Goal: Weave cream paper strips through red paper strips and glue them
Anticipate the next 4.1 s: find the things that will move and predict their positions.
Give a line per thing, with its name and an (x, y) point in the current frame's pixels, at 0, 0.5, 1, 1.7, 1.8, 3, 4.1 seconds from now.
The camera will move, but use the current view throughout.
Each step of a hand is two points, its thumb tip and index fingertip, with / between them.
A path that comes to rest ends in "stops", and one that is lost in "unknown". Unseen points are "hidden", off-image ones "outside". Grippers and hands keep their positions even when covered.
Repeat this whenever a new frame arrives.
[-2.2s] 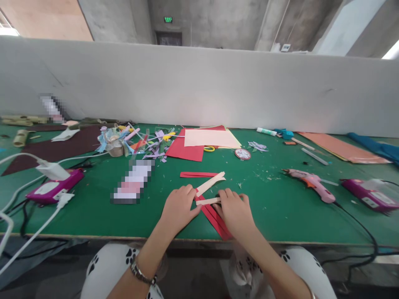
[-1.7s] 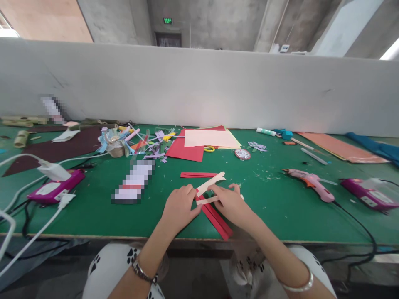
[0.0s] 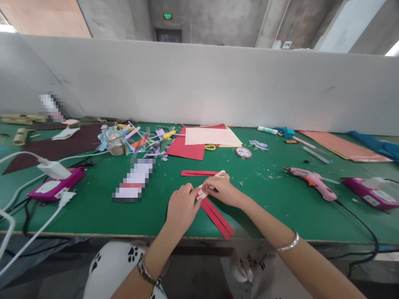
left hand: (198, 197)/(198, 190) (196, 201)/(198, 194) (193, 215)/(202, 201) (197, 213)/(200, 200) (199, 216)/(200, 198) (197, 201)/(200, 201) (201, 204)/(201, 194)
right hand: (206, 189)/(204, 192) (206, 189)/(203, 192) (206, 189)/(204, 192) (209, 188)/(206, 190) (210, 188)/(207, 190) (209, 190)/(208, 188) (212, 188)/(212, 190)

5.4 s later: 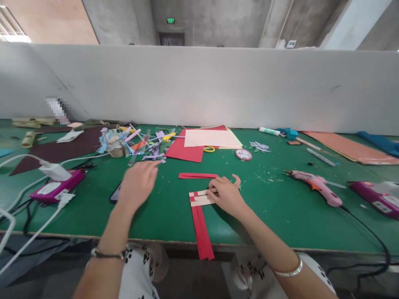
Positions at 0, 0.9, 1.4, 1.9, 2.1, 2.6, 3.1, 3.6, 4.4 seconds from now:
left hand: (158, 171)/(163, 167) (201, 215)/(198, 195) (192, 205)/(192, 197) (189, 204)/(190, 203) (186, 203)/(191, 203) (190, 199)/(190, 201) (192, 198)/(190, 199) (191, 200)/(189, 200) (197, 208)/(190, 201)
right hand: (209, 190)/(211, 193) (207, 190)/(207, 193) (197, 205)/(198, 198) (198, 203)/(197, 199) (197, 204)/(197, 201) (198, 202)/(198, 200) (197, 202)/(197, 200) (209, 192)/(207, 194) (201, 203)/(198, 187)

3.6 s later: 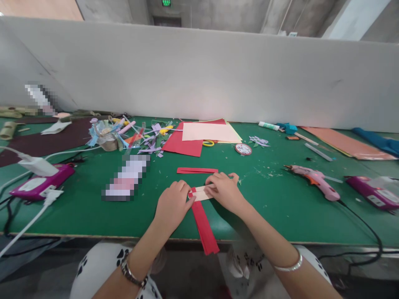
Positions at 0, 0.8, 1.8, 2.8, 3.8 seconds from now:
left hand: (190, 195)/(189, 195) (197, 203)/(189, 197) (195, 213)/(193, 190) (196, 221)/(195, 202) (192, 202)/(193, 205)
right hand: (208, 187)/(207, 189) (201, 198)/(197, 182) (201, 193)/(199, 181) (206, 190)/(200, 184) (201, 170)/(196, 169)

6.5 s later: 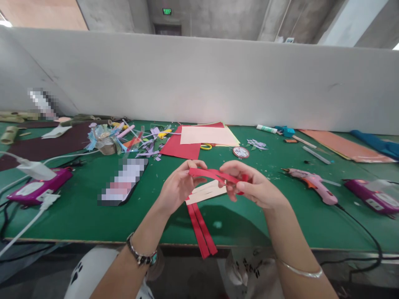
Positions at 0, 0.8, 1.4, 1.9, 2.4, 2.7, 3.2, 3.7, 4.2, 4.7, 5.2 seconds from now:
folded red paper strip: (218, 175) (247, 161) (251, 174) (246, 175) (242, 172) (240, 171) (238, 169) (240, 168) (240, 170) (238, 172) (230, 171)
left hand: (194, 169)/(193, 176) (220, 191)/(215, 185) (212, 184)/(209, 185) (210, 181)/(207, 182) (207, 170)/(207, 170) (204, 170)/(205, 171) (206, 172)/(207, 179) (132, 159)/(134, 157) (194, 179)/(195, 174) (196, 192)/(200, 185) (195, 189)/(195, 193)
right hand: (235, 185)/(221, 172) (255, 169)/(251, 162) (260, 176)/(250, 171) (248, 181)/(249, 184) (248, 182)/(245, 182) (246, 181)/(245, 183) (244, 179)/(242, 182) (245, 178)/(243, 182) (245, 177)/(243, 183) (243, 178)/(242, 185) (240, 176)/(240, 186)

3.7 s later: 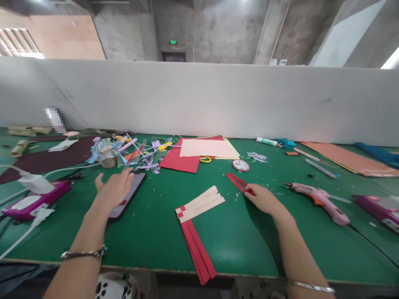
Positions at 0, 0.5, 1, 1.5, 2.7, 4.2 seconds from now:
folded red paper strip: (239, 184) (239, 186) (237, 188) (228, 188) (212, 183) (227, 179)
left hand: (129, 174)/(132, 172) (190, 195)/(192, 190) (193, 210)/(197, 202) (191, 207)/(191, 212) (192, 194)/(187, 214) (192, 206)/(194, 211)
right hand: (245, 195)/(243, 199) (245, 194)/(243, 200) (242, 195)/(242, 202) (239, 193)/(239, 204) (219, 193)/(219, 200) (233, 189)/(231, 195)

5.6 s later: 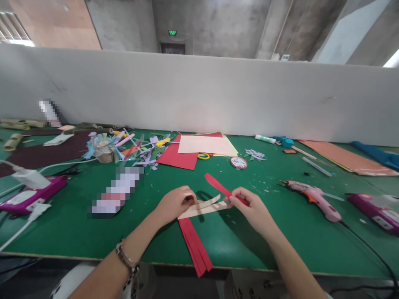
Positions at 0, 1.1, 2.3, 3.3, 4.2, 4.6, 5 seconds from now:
folded red paper strip: (223, 190) (171, 215) (205, 185) (209, 182) (207, 197) (206, 201) (206, 202)
left hand: (192, 201)/(195, 206) (194, 200)/(193, 204) (194, 195)/(192, 201) (193, 192)/(189, 201) (194, 194)/(189, 197) (188, 192)/(193, 189) (188, 194)/(194, 184)
right hand: (229, 196)/(231, 202) (192, 222)/(188, 226) (215, 196)/(213, 202) (218, 195)/(217, 201) (213, 200)/(216, 216) (211, 204)/(219, 216) (211, 204)/(218, 216)

